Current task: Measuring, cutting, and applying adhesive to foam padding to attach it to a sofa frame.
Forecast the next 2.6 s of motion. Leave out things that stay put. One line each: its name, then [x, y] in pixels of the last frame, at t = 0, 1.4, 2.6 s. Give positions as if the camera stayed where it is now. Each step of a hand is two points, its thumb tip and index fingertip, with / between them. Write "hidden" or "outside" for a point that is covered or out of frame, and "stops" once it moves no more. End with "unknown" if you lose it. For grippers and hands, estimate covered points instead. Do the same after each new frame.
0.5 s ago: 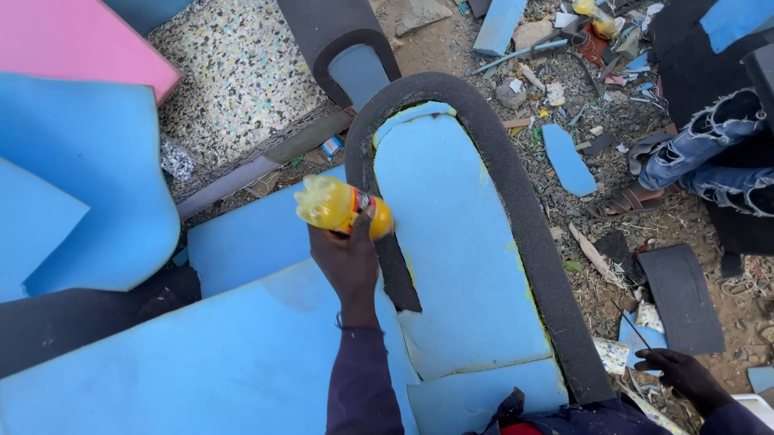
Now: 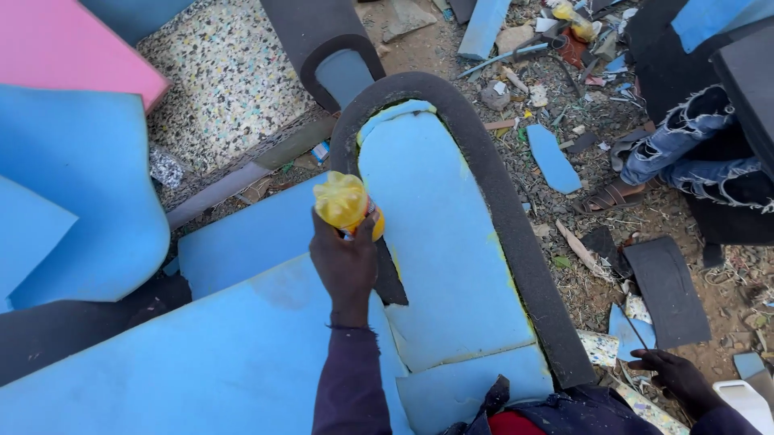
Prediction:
plastic bottle of yellow glue: [348, 207] [310, 183] [346, 248]
thin knife blade: [636, 332] [628, 357] [654, 347]
left hand: [369, 210]/[334, 197] [339, 188]/[295, 171] [368, 245]/[332, 236]
right hand: [641, 346]/[626, 352] [635, 373]/[619, 374] [653, 352]/[638, 355]

